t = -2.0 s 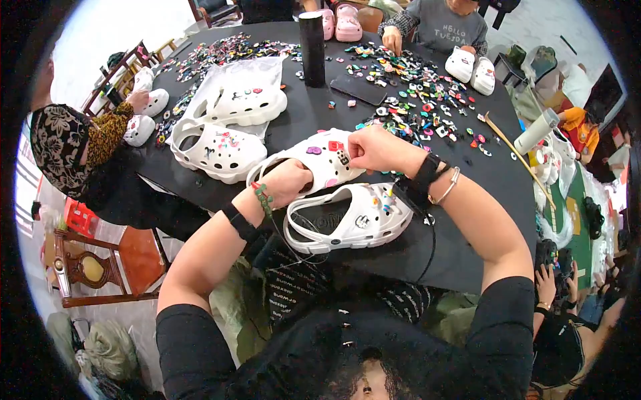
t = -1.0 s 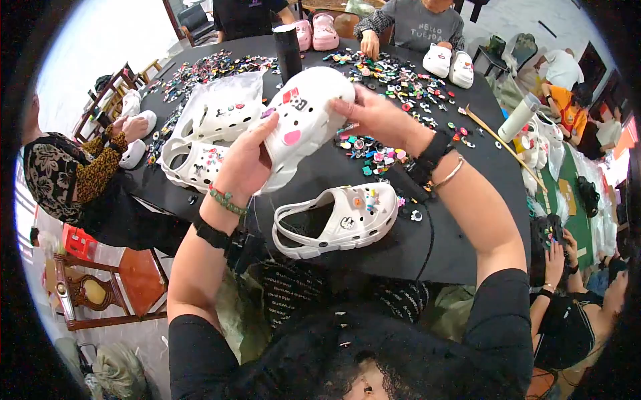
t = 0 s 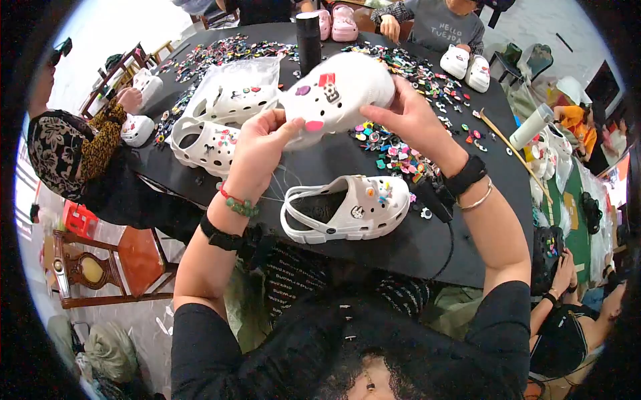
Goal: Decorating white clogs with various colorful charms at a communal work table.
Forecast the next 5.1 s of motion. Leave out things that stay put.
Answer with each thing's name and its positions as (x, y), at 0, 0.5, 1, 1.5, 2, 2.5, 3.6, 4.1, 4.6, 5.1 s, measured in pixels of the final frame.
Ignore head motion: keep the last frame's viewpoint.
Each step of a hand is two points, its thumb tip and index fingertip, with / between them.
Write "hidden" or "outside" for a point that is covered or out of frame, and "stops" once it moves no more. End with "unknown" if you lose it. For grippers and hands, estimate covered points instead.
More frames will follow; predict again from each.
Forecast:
white clog with pink, purple and red charms: (329, 100) (334, 150) (359, 148) (494, 146) (534, 194) (532, 187) stops
white clog with round black-and-white and small colorful charms: (346, 209) (346, 209) (344, 214) (498, 201) (521, 217) (525, 219) stops
chunky white clog with red and teal charms: (235, 103) (235, 103) (235, 103) (235, 103) (235, 103) (235, 103) (235, 103) (241, 100) (311, 137) (326, 153)
chunky white clog with rainbow and bow charms: (208, 146) (208, 146) (208, 146) (208, 146) (208, 146) (208, 146) (208, 146) (231, 141) (319, 195) (328, 208)
left hand: (298, 120)/(303, 120) (313, 170)/(314, 163) (238, 170)/(241, 162) (265, 186)/(266, 182) (273, 195)/(274, 190) (282, 198)/(282, 191) (217, 108)/(207, 101) (220, 114)/(213, 110) (288, 172)/(282, 166) (315, 184)/(308, 162)
right hand: (362, 112)/(370, 87) (339, 183)/(325, 159) (332, 179)/(335, 177) (517, 182)/(518, 170) (534, 213)/(539, 203) (475, 145)/(475, 141) (416, 147)/(412, 148) (413, 151)/(410, 151) (395, 162)/(391, 158) (375, 200)/(369, 175)

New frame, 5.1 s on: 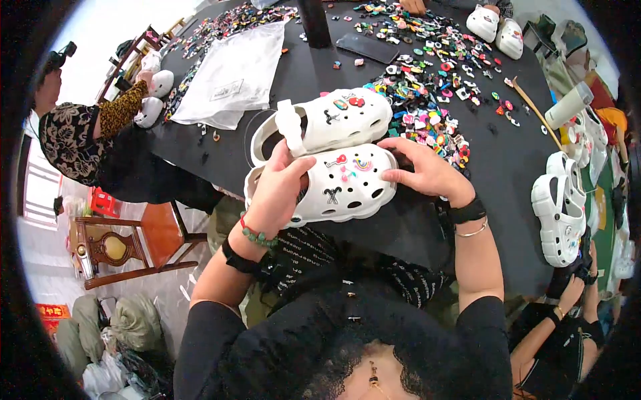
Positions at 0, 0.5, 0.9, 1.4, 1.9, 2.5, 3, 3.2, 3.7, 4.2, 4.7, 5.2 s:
chunky white clog with red and teal charms: (325, 122) (324, 122) (324, 122) (324, 122) (325, 116) (319, 115) (315, 118) (313, 118) (318, 116) (318, 115) (316, 118) (313, 118)
left hand: (313, 158)/(309, 132) (305, 172)/(290, 141) (288, 169)/(278, 143) (299, 119)/(317, 125) (311, 143)/(316, 142) (322, 151)/(327, 141) (326, 159)/(329, 150) stops
right hand: (385, 176)/(380, 147) (385, 177)/(380, 148) (384, 176)/(381, 150) (385, 176)/(381, 149) (397, 159)/(396, 142) (357, 130)/(382, 108) (370, 110)/(380, 108) (369, 110)/(380, 112) (379, 104)/(387, 116) (385, 104)/(386, 119) (358, 119)/(381, 114) (371, 112)/(380, 111)

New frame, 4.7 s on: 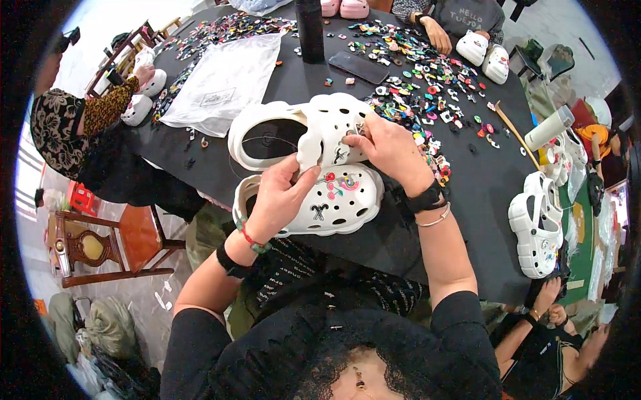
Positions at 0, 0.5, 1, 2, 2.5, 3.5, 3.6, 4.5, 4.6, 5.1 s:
chunky white clog with red and teal charms: (307, 133) (305, 132) (307, 130) (310, 122) (307, 129) (306, 133) (307, 133) (326, 128) (326, 128) (336, 129)
left hand: (317, 169)/(319, 161) (317, 170)/(317, 164) (318, 166)/(316, 163) (323, 118)/(320, 122) (316, 121)/(329, 118) (319, 149)/(336, 128) (320, 149)/(337, 130) (324, 127)/(345, 119) (324, 126)/(345, 118) (340, 143)/(356, 131)
right hand: (347, 136)/(369, 132) (360, 130)/(369, 130) (373, 124)/(376, 137) (357, 136)/(364, 136) (356, 132)/(365, 129) (359, 143)/(369, 136) (357, 145)/(368, 139) (354, 138)/(380, 132) (356, 137)/(382, 131) (370, 140)/(388, 135)

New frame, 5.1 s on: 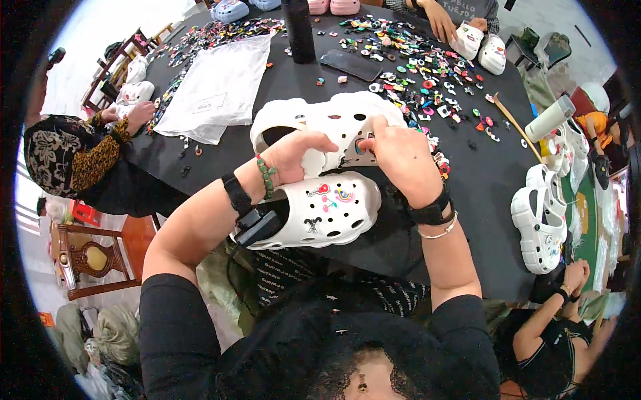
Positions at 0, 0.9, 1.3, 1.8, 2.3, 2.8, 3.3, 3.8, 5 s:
chunky white clog with rainbow and bow charms: (309, 210) (309, 210) (309, 210) (309, 210) (303, 213) (301, 217) (297, 221) stops
left hand: (332, 145)/(349, 132) (326, 110)/(343, 115) (321, 100)/(335, 108) (285, 145)/(288, 132) (290, 209)/(281, 206) (304, 183)/(322, 189) (301, 188)/(318, 192) (301, 187)/(318, 190) (301, 185)/(317, 186)
right hand: (364, 140)/(383, 134) (374, 121)/(393, 111) (372, 137)/(379, 112) (363, 159)/(375, 147) (335, 181)/(333, 159) (331, 192)/(327, 179) (325, 199)/(319, 187) (323, 200)/(328, 189) (313, 180)/(330, 179)

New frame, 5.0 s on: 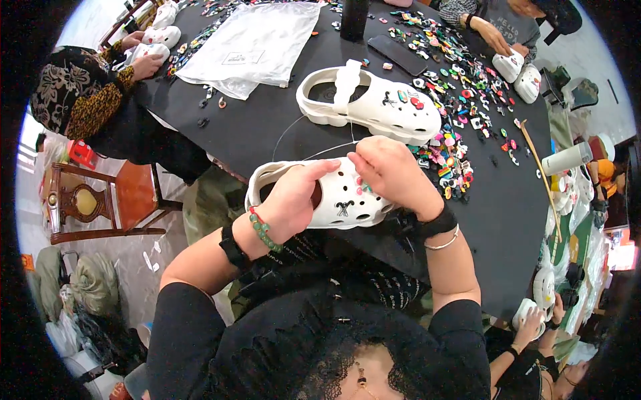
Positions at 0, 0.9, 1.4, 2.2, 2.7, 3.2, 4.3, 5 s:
chunky white clog with red and teal charms: (369, 103) (369, 103) (369, 103) (369, 103) (369, 103) (359, 93) (537, 146) (541, 232)
chunky white clog with rainbow and bow charms: (324, 194) (323, 195) (321, 198) (322, 193) (331, 182) (332, 158) (542, 189) (523, 232)
left hand: (335, 161)/(349, 166) (335, 163)/(350, 168) (332, 170)/(346, 171) (332, 173)/(340, 178) (321, 197)/(318, 188) (326, 165)/(328, 150) (286, 168)/(296, 150) (296, 173)/(304, 161)
right hand: (350, 159)/(366, 162) (345, 180)/(370, 161) (344, 173)/(361, 172) (345, 176)/(350, 159) (352, 124)/(336, 88) (355, 127)/(335, 114) (561, 219)/(568, 199) (537, 229)/(544, 216)

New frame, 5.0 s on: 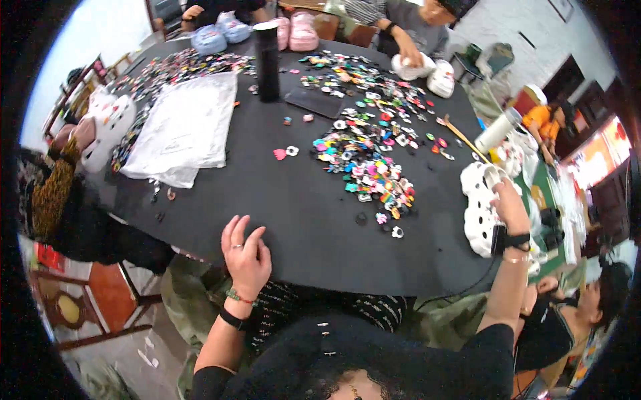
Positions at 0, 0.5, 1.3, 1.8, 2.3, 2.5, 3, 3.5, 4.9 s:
large green woven sack: (192, 305) (192, 305) (192, 305) (210, 338) (213, 335) (200, 339) (199, 330) (194, 323) (219, 376)
left hand: (258, 242)/(261, 230) (265, 242)/(265, 232) (209, 277)/(197, 267) (197, 340)/(187, 337) (249, 300)/(245, 298) (231, 291)/(234, 288) (231, 292)/(222, 292) (212, 285)/(208, 286) (175, 324)/(169, 330)
right hand: (493, 203)/(495, 190) (370, 177)/(374, 182) (371, 180)/(375, 191) (361, 190)/(370, 198) (363, 192)/(374, 199) (359, 192)/(369, 200) (361, 198)/(371, 206) (359, 197)/(367, 204) (352, 206)/(362, 206)

